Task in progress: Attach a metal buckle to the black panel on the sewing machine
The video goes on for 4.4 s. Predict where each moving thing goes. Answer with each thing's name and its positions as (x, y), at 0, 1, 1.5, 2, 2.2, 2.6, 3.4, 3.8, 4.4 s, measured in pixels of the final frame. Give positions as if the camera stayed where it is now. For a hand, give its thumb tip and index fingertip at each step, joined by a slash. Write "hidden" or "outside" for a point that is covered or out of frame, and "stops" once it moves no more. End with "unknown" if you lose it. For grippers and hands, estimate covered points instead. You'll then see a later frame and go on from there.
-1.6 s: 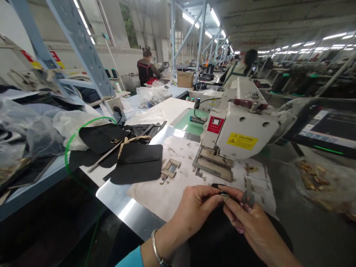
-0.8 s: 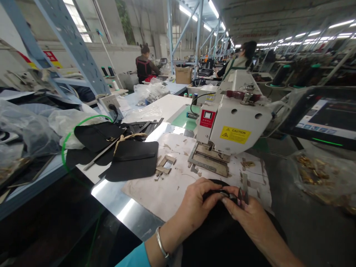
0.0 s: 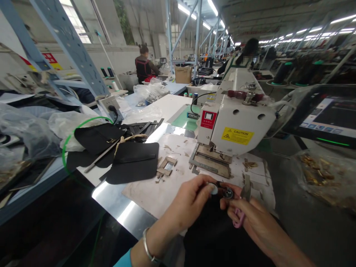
pink-handled thread snips: (243, 204) (242, 204) (240, 205) (238, 208) (238, 207) (244, 204) (244, 208) (237, 218) hidden
metal bobbin case: (228, 193) (226, 191) (224, 195) (221, 199) (222, 198) (226, 191) (229, 214) (193, 178) (159, 172)
left hand: (210, 184)/(213, 184) (227, 198)/(220, 199) (209, 180)/(207, 187) (198, 178)/(198, 186) (195, 177)/(194, 185) (216, 202)/(214, 207) (225, 217)/(244, 208) (196, 183)/(195, 176) (164, 174)/(165, 168)
right hand: (228, 195)/(220, 187) (227, 190)/(222, 187) (226, 190)/(220, 187) (225, 194)/(219, 192) (226, 194)/(221, 192) (228, 190)/(223, 187) (231, 205)/(232, 209) (231, 194)/(218, 208) (194, 241)/(193, 233)

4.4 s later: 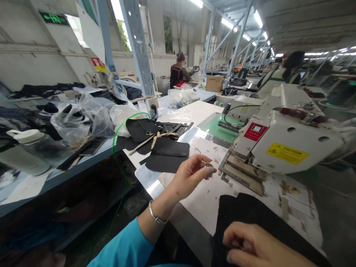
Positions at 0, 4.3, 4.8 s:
pink-handled thread snips: hidden outside (335, 233)
left hand: (216, 168)/(211, 164) (278, 240)/(274, 237) outside/(352, 164)
right hand: (230, 237)/(226, 230) outside (315, 216)/(307, 223)

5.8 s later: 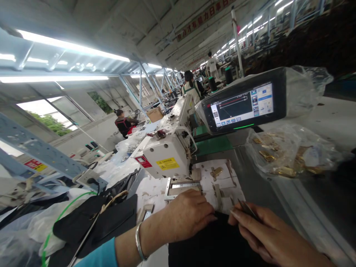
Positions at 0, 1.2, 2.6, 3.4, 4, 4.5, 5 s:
pink-handled thread snips: (249, 213) hidden hidden hidden (201, 172) stops
left hand: (215, 221)/(210, 218) (240, 230)/(238, 228) (183, 190)/(186, 189) (183, 187)/(186, 185) (184, 183)/(185, 181) stops
right hand: (226, 208)/(231, 224) (245, 201)/(244, 213) (206, 189)/(207, 193) (203, 180)/(204, 184) (195, 179)/(192, 176) stops

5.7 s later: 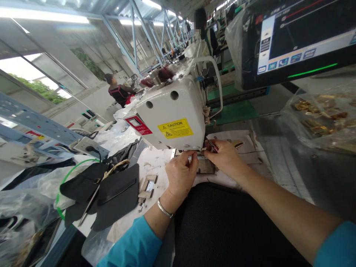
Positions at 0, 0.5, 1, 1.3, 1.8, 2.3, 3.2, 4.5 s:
pink-handled thread snips: (212, 145) (247, 186) (255, 202) (250, 163) hidden hidden hidden (215, 147)
left hand: (193, 155)/(194, 155) (219, 197)/(228, 191) (230, 222)/(235, 225) (201, 174)/(206, 174) (197, 167)/(201, 165) (193, 175)/(197, 175) (200, 160)/(201, 159) (200, 156)/(201, 156)
right hand: (206, 151)/(204, 152) (231, 198)/(235, 204) (241, 216)/(244, 222) (231, 170)/(227, 169) (275, 131)/(263, 129) (353, 73)/(332, 68) unknown

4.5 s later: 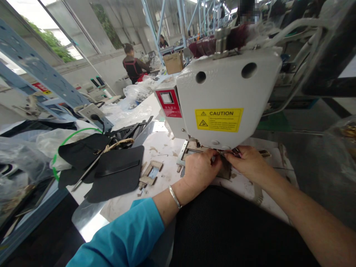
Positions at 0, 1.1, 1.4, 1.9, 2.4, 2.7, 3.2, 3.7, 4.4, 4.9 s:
pink-handled thread snips: (236, 151) (236, 152) (236, 152) (237, 157) (241, 157) (239, 157) (233, 156) (235, 154) (239, 151) (239, 150)
left hand: (216, 156)/(217, 156) (216, 158)/(217, 158) (216, 158)/(217, 158) (221, 160)/(222, 158) (222, 161)/(226, 161) (221, 160)/(224, 161) (221, 163)/(224, 162) (216, 162)/(218, 161) stops
right hand: (227, 154)/(225, 159) (227, 153)/(222, 154) (227, 153)/(222, 154) (236, 162)/(230, 155) (241, 160)/(238, 155) (243, 159)/(246, 157) (238, 157)/(238, 157) unknown

